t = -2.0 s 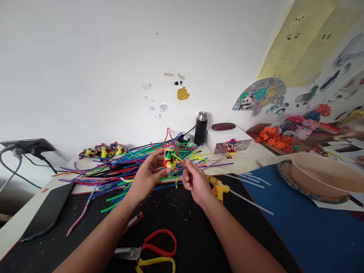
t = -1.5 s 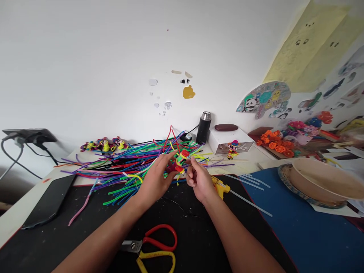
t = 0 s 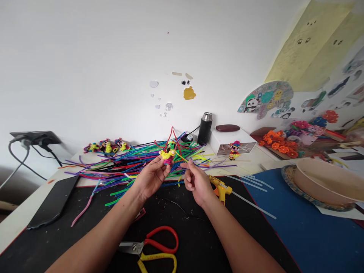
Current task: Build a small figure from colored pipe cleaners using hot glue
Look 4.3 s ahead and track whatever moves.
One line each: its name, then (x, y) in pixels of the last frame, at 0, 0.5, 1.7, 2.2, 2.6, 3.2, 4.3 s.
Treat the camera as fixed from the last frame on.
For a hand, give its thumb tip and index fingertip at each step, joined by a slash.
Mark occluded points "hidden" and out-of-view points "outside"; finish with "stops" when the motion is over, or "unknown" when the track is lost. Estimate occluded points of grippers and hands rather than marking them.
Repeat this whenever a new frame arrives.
yellow and green pipe cleaner figure with yellow stem: (168, 155) (169, 154) (180, 171) (174, 182) (172, 190) (173, 190) (170, 190)
left hand: (166, 160)/(166, 151) (168, 161)/(166, 153) (179, 174)/(178, 166) (161, 157)/(161, 159) (159, 165)/(157, 167) (150, 171)/(147, 177) (126, 161)/(118, 176)
right hand: (189, 159)/(182, 166) (189, 159)/(181, 167) (187, 160)/(189, 169) (175, 170)/(182, 178) (171, 178)/(176, 185) stops

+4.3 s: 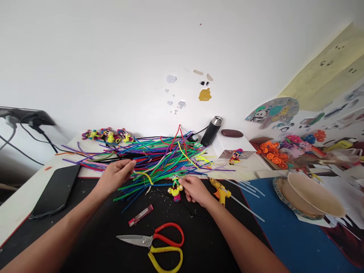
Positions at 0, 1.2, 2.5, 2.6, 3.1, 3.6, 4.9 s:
yellow and green pipe cleaner figure with yellow stem: (176, 190) (180, 187) (180, 188) (181, 188) (180, 188) (184, 187) (181, 190)
left hand: (139, 161)/(129, 174) (168, 162)/(160, 165) (210, 152)/(209, 147) (211, 148)/(210, 144) (219, 123)/(218, 124) unknown
right hand: (178, 180)/(182, 187) (186, 179)/(183, 187) (183, 185)/(180, 185) (184, 185)/(181, 185) (185, 184)/(182, 185) (195, 176)/(190, 181) (186, 182)/(184, 185)

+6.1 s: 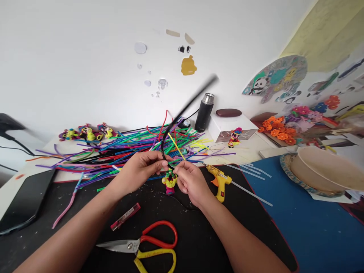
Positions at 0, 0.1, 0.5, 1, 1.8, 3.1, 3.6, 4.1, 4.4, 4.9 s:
black pipe cleaner: (185, 108) (142, 123) (136, 142) (115, 141) (135, 141) (124, 136) (173, 113) (113, 135) (122, 135) (137, 121)
left hand: (171, 164)/(168, 169) (172, 165)/(169, 168) (168, 156)/(166, 157) (170, 158)/(169, 158) (175, 160)/(173, 162) (173, 161)/(170, 168) (172, 168)/(166, 177) (170, 159)/(170, 165) (172, 162)/(171, 170) (172, 165)/(165, 171)
right hand: (175, 169)/(178, 172) (175, 169)/(178, 172) (179, 160)/(179, 164) (180, 160)/(181, 164) (180, 161)/(182, 167) (175, 164)/(177, 169) (168, 178)/(169, 182) (174, 165)/(175, 168) (176, 164)/(176, 167) (172, 176)/(171, 179)

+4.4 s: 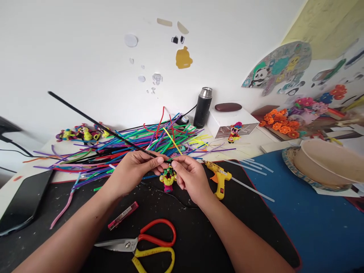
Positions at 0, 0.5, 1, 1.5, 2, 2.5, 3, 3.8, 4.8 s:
black pipe cleaner: (114, 133) (129, 117) (97, 131) (127, 128) (138, 126) (113, 126) (125, 125) (111, 135) (133, 127)
right hand: (172, 162)/(173, 165) (169, 174)/(168, 177) (170, 162)/(172, 166) (169, 167)/(171, 172) (165, 171)/(166, 172) (169, 163)/(173, 167) (169, 171)/(170, 175) (171, 163)/(172, 166) (169, 167)/(169, 170)

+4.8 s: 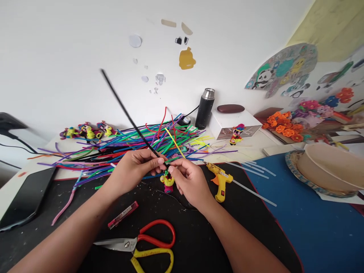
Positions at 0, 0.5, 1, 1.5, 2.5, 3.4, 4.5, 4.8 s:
black pipe cleaner: (135, 127) (130, 137) (137, 138) (143, 130) (123, 145) (141, 125) (131, 135) (138, 129)
left hand: (167, 160)/(164, 167) (168, 159)/(168, 165) (169, 162)/(166, 167) (168, 164)/(164, 171) (173, 165)/(171, 167) (167, 165)/(164, 170) stops
right hand: (170, 168)/(170, 171) (171, 163)/(174, 167) (171, 166)/(174, 170) (167, 173)/(169, 176) (177, 160)/(179, 163) (167, 172)/(169, 175) stops

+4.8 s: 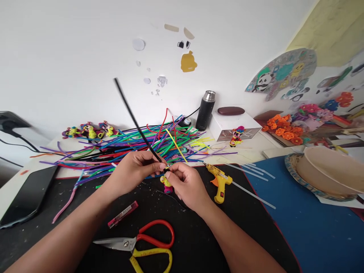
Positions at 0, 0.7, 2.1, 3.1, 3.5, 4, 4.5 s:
black pipe cleaner: (139, 130) (122, 143) (136, 137) (136, 141) (134, 141) (137, 140) (141, 139)
right hand: (166, 173)/(169, 177) (170, 165)/(174, 170) (169, 172)/(171, 175) (168, 168)/(173, 173) stops

